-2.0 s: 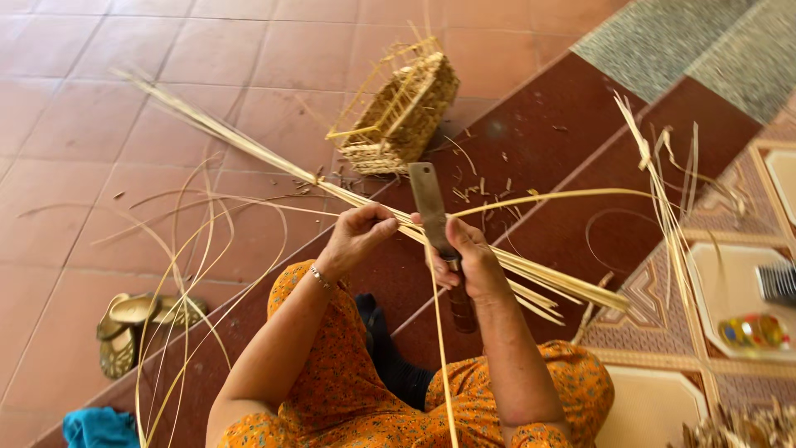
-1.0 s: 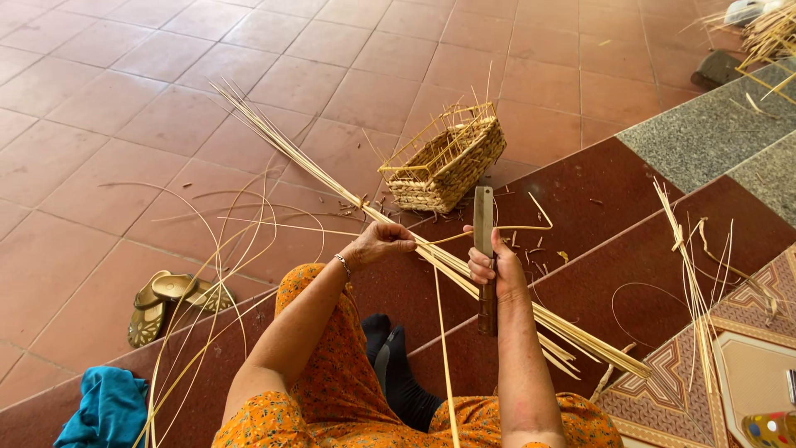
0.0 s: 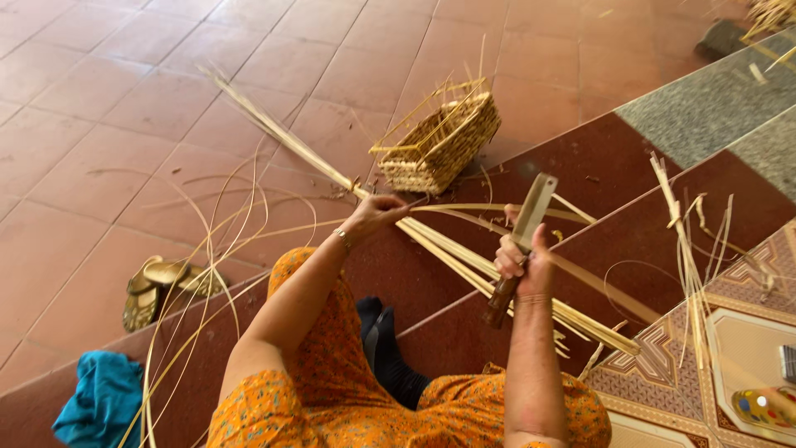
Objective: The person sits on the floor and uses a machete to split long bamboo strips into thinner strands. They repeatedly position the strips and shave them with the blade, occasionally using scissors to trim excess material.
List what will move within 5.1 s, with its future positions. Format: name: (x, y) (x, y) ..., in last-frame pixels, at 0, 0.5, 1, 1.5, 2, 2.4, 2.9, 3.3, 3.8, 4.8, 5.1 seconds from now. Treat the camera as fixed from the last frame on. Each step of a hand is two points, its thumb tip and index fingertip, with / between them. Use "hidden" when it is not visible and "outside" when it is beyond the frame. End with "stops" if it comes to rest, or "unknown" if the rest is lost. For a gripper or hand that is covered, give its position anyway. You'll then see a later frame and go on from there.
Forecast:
machete with wooden handle: (522, 243) (539, 247) (572, 300) (550, 323) (580, 247) (576, 230) (578, 228) (475, 240) (496, 241) (505, 253) (468, 255)
long thin bamboo strip: (415, 209) (512, 230) (526, 291) (493, 296) (480, 251) (460, 231) (446, 219) (461, 221) (444, 221) (408, 218) (435, 221)
left hand: (415, 206)/(416, 208) (505, 234)/(503, 228) (516, 296)/(515, 274) (470, 275)/(466, 258) (474, 241)/(465, 236) (457, 225)/(451, 225) (439, 216)/(439, 219) (453, 225)/(449, 225) (436, 221)/(438, 222) (406, 216)/(408, 217) (430, 220)/(435, 220)
right hand: (548, 223)/(506, 212) (559, 242)/(520, 229) (608, 313)/(545, 293) (582, 331)/(520, 321) (603, 246)/(559, 232) (601, 220)/(563, 209) (603, 215)/(564, 197) (488, 232)/(458, 225) (518, 224)/(477, 224) (531, 228)/(493, 217) (488, 236)/(453, 226)

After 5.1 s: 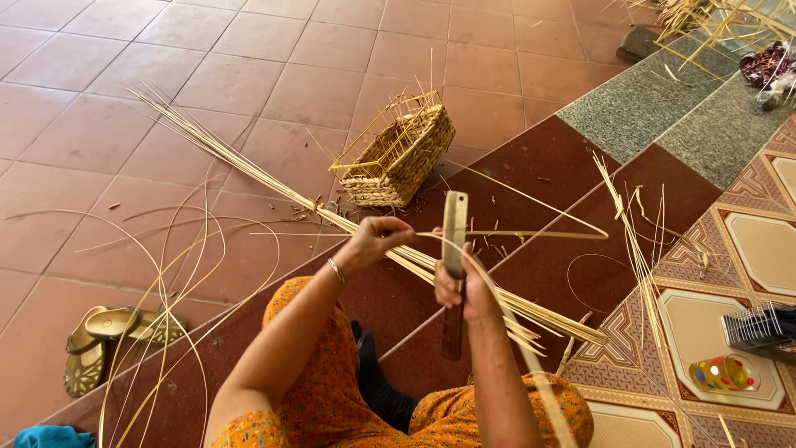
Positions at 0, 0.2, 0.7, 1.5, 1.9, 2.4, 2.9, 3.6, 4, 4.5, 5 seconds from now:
machete with wooden handle: (454, 264) (446, 266) (471, 410) (525, 301) (524, 255) (539, 251) (548, 269) outside outside outside outside
long thin bamboo strip: (420, 234) (434, 245) (405, 414) (418, 309) (416, 270) (403, 255) (410, 254) (448, 235) (470, 254) (487, 258) (506, 248)
left hand: (415, 234)/(419, 233) (429, 250)/(426, 249) (413, 404)/(410, 375) (403, 302)/(398, 296) (413, 273)/(409, 269) (396, 256)/(395, 253) (394, 254)/(392, 253) (438, 240)/(434, 242) (461, 262)/(454, 265) (467, 264)/(475, 263) (492, 246)/(492, 244)
right hand: (471, 245)/(437, 238) (467, 259)/(431, 244) (484, 426)/(436, 417) (549, 304)/(499, 292) (551, 248)/(511, 236) (568, 246)/(532, 233) (573, 278)/(529, 252) outside outside outside outside

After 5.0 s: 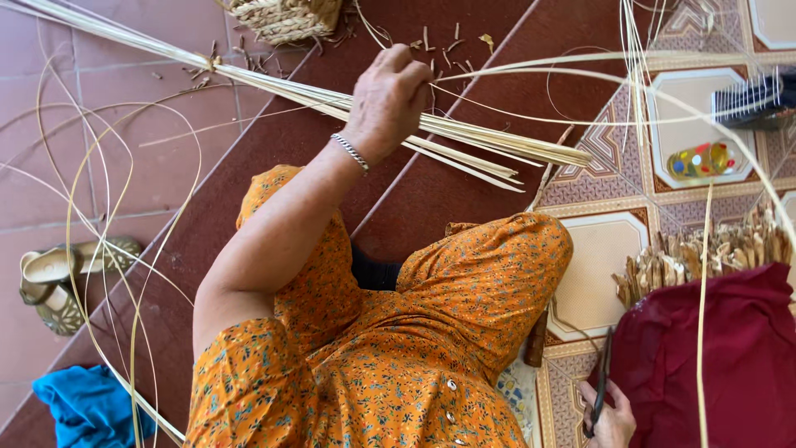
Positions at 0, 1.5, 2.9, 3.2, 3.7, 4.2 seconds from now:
black scissors: (601, 386) (454, 189) (471, 207) (516, 219) (601, 258) (593, 251)
long thin bamboo strip: (442, 80) (430, 117) (455, 337) (402, 250) (336, 150) (288, 180)
left hand: (425, 81)/(424, 77) (416, 136)/(412, 135) (436, 371)/(423, 341) (395, 258)/(391, 267) (324, 156)/(339, 170) (270, 191)/(281, 210)
right hand: (576, 381)/(603, 372) (448, 200)/(434, 191) (475, 198)/(448, 197) (513, 220)/(495, 210) (578, 247)/(589, 254) (575, 253)/(597, 252)

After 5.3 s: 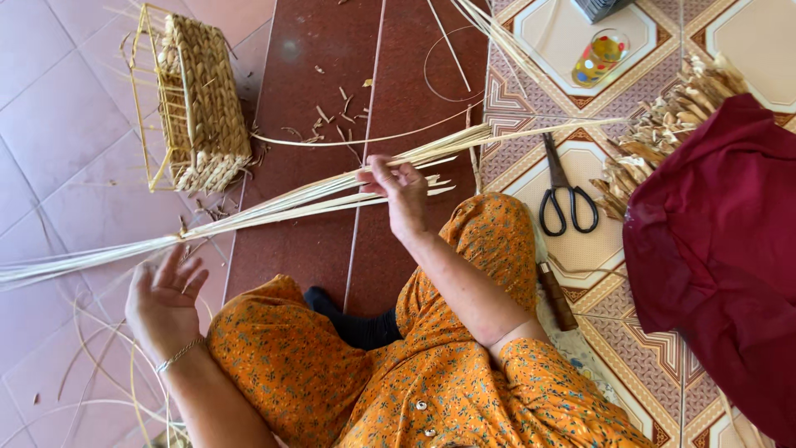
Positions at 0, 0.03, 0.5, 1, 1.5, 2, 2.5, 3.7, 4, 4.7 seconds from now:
machete with wooden handle: (547, 274) (547, 274) (547, 274) (546, 263) (545, 255) (519, 221) (421, 244) (418, 251) (432, 236) (426, 245)
long thin bamboo strip: (392, 163) (384, 170) (326, 242) (324, 231) (329, 248) (327, 228) (318, 225) (325, 229) (351, 236) (362, 242)
left hand: (147, 270)/(159, 257) (159, 265)/(167, 250) (388, 266)/(395, 229) (353, 232)/(349, 224) (379, 220)/(378, 223) (398, 225)/(397, 223) (390, 246)/(388, 236) (396, 251)/(388, 245) (387, 241)/(383, 236) (401, 251)/(394, 247)
right hand: (378, 158)/(372, 162) (371, 164)/(366, 169) (299, 269)/(300, 263) (532, 253)/(534, 248) (546, 272)/(564, 246) (529, 243)/(508, 205) (442, 252)/(402, 233) (440, 261)/(403, 241) (453, 250)/(410, 226) (448, 241)/(407, 252)

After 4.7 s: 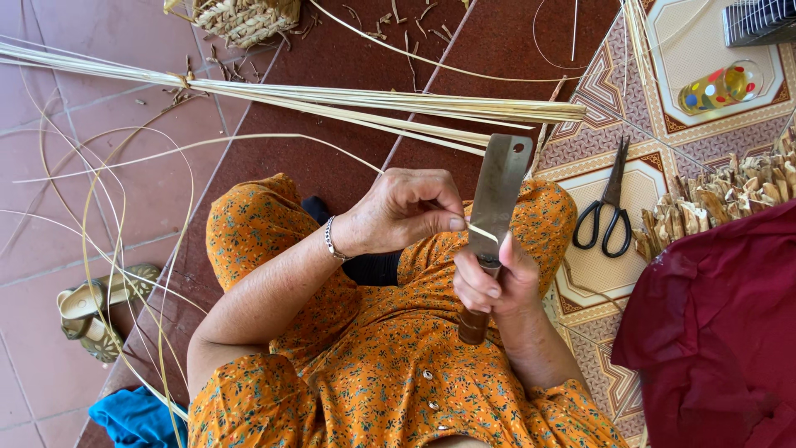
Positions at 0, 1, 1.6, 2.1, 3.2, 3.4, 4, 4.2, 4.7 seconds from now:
machete with wooden handle: (490, 230) hidden (554, 165) (586, 106) (475, 147) (465, 136) (437, 118) (439, 108) (452, 100)
long thin bamboo strip: (423, 199) (343, 261) (437, 263) (444, 199) (423, 150) (424, 148) (403, 131) (394, 128) (390, 118)
left hand: (463, 227)/(455, 218) (365, 381)/(368, 361) (428, 262)/(424, 250) (432, 200)/(429, 197) (418, 153)/(417, 151) (420, 155)/(419, 152) (392, 132)/(393, 135) (388, 129)/(391, 130) (384, 123)/(386, 126)
right hand: (514, 236)/(465, 229) (511, 379)/(476, 405) (576, 187)/(518, 164) (609, 108)/(568, 90) (498, 142)/(448, 139) (484, 128)/(441, 127) (449, 89)/(408, 96) (449, 73)/(407, 79) (459, 54)/(424, 61)

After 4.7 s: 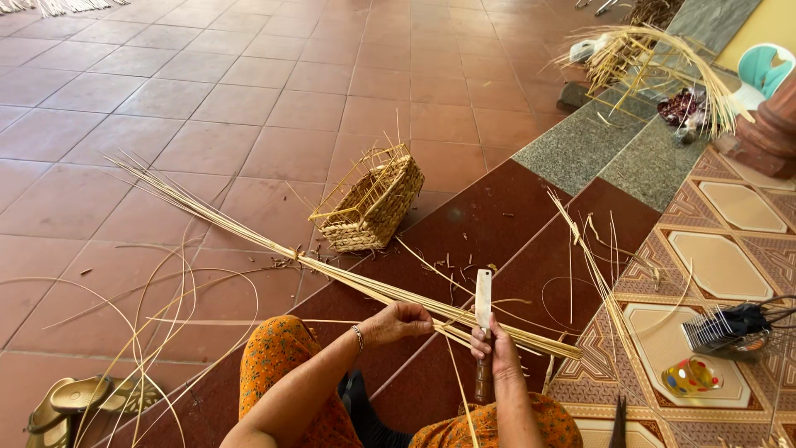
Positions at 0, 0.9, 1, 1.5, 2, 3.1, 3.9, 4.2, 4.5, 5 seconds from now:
machete with wooden handle: (483, 330) (494, 365) (498, 391) outside (486, 373) (454, 339) (488, 317) (505, 312) (444, 324) (425, 311)
long thin bamboo strip: (438, 326) (462, 355) (458, 391) outside (425, 430) (420, 386) (406, 346) (393, 318) (402, 307) (402, 305)
left hand: (435, 326)/(434, 330) (454, 352)/(451, 345) (447, 385)/(448, 376) outside (423, 422)/(424, 414) (405, 380)/(405, 378) (395, 338)/(391, 339) (387, 318)/(389, 317) (395, 309)/(397, 305) (392, 305)/(394, 305)
right hand: (493, 302)/(468, 300) (509, 375)/(469, 361) (513, 417)/(467, 414) outside (505, 392)/(459, 374) (469, 329)/(439, 327) (498, 304)/(475, 299) (516, 302)/(491, 291) (459, 329)/(423, 312) (442, 305)/(408, 301)

